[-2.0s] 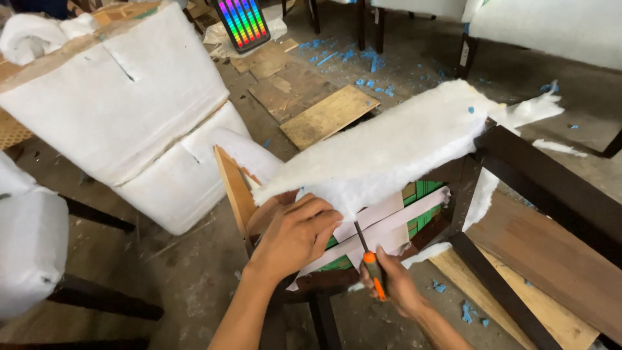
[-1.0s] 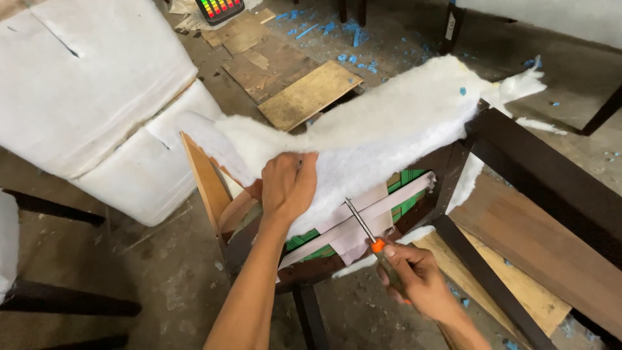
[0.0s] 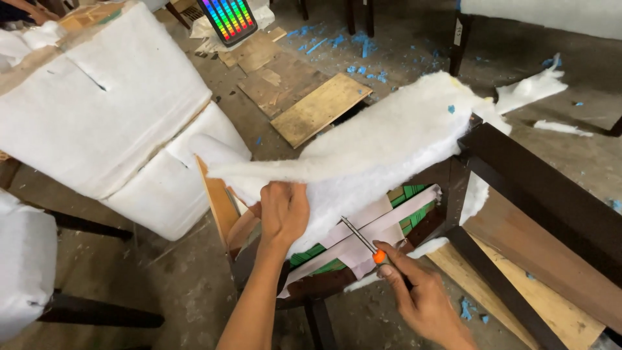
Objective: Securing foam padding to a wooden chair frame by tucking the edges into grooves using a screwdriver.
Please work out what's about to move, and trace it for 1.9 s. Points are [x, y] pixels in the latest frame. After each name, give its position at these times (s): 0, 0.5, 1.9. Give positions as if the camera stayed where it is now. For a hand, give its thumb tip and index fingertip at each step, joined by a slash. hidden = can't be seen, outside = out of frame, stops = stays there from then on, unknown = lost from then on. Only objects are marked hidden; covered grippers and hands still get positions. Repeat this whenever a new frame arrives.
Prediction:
orange-handled screwdriver: [379, 256] [369, 255] [372, 224]
white foam padding sheet: [355, 160] [357, 150] [361, 149]
left hand: [297, 173]/[287, 209] [308, 177]/[311, 196] [308, 178]/[304, 201]
right hand: [386, 270]/[377, 243] [375, 258]/[359, 262] [372, 224]/[364, 226]

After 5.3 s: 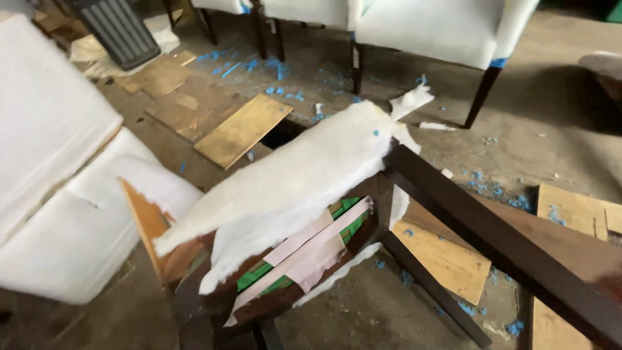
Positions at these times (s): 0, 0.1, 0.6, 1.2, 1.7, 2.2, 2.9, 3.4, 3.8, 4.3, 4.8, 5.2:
orange-handled screwdriver: hidden [531, 298] [409, 245] [393, 212] [409, 208] [412, 213] [382, 229] [380, 228] [362, 211] [343, 215] [339, 216] [369, 235]
white foam padding sheet: [287, 185] [287, 185] [290, 178] [300, 180] [290, 186] [290, 189] [299, 180] [297, 182] [295, 189] [293, 187] [292, 183] [297, 178]
left hand: outside/[325, 349] [347, 335]/[338, 307] [378, 171]/[341, 108] [369, 153]/[342, 142] [320, 159]/[311, 158] [321, 167]/[311, 168] [360, 173]/[341, 135] [357, 173]/[328, 165] [339, 178]/[324, 171] [343, 178]/[329, 169] [340, 177]/[330, 167] [336, 172]/[325, 166]
right hand: [515, 291]/[505, 307] [500, 297]/[492, 313] [413, 248]/[404, 265] [404, 218]/[381, 209] [412, 221]/[411, 206] [417, 225]/[411, 198] [395, 241]/[381, 219] [389, 235]/[373, 219] [365, 217]/[356, 208] [343, 219]/[340, 218] [340, 220]/[341, 225] [380, 236]/[361, 235]

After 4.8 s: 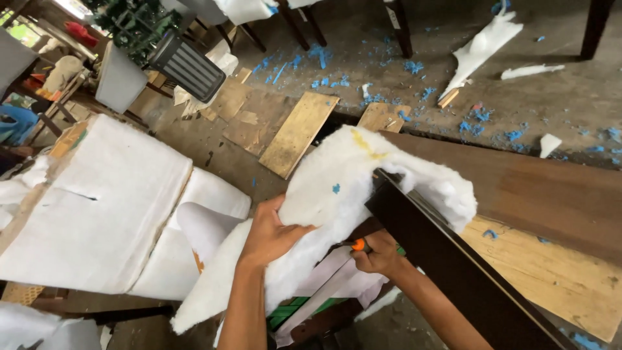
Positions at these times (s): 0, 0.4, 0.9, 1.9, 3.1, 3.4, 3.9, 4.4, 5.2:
orange-handled screwdriver: [359, 245] [372, 283] [383, 271] [368, 261] [379, 250] [380, 272] [378, 275] [380, 284] [378, 270]
left hand: [323, 224]/[314, 211] [317, 219]/[309, 210] [315, 220]/[297, 208] [316, 221]/[301, 205] [315, 220]/[299, 212] [314, 221]/[299, 212] [314, 220]/[291, 227] [321, 214]/[281, 236] [315, 220]/[298, 232]
right hand: [357, 252]/[365, 252] [382, 288]/[367, 281] [389, 285]/[387, 259] [373, 259]/[370, 288] [384, 252]/[379, 259] [382, 259]/[387, 301] [388, 284]/[373, 289] [390, 286]/[363, 302] [382, 271]/[396, 297]

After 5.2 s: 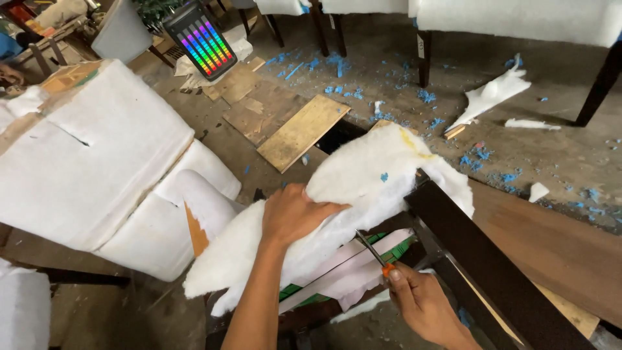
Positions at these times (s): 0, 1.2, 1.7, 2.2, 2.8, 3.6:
orange-handled screwdriver: [388, 269] [388, 269] [370, 246] [366, 244] [418, 270] [396, 265]
left hand: [348, 206]/[322, 217] [352, 204]/[322, 220] [350, 207]/[319, 220] [348, 208]/[315, 219] [370, 251]/[351, 255] [352, 229]/[353, 226]
right hand: [393, 270]/[400, 298] [394, 267]/[389, 302] [368, 250]/[368, 259] [364, 249]/[362, 257] [429, 264]/[408, 296] [401, 277]/[393, 255]

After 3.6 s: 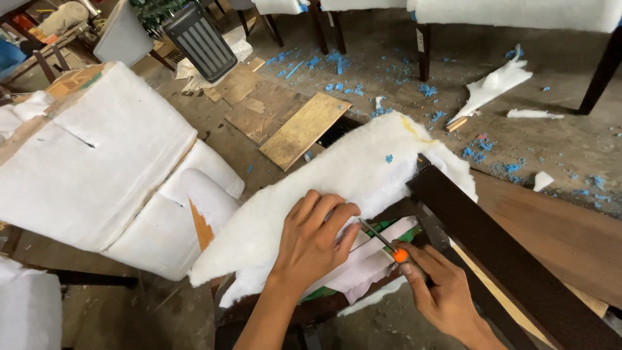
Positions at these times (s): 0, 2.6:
orange-handled screwdriver: [399, 255] [426, 278]
white foam padding sheet: [316, 194] [362, 161]
right hand: [405, 266]/[396, 245] [447, 282]/[428, 273]

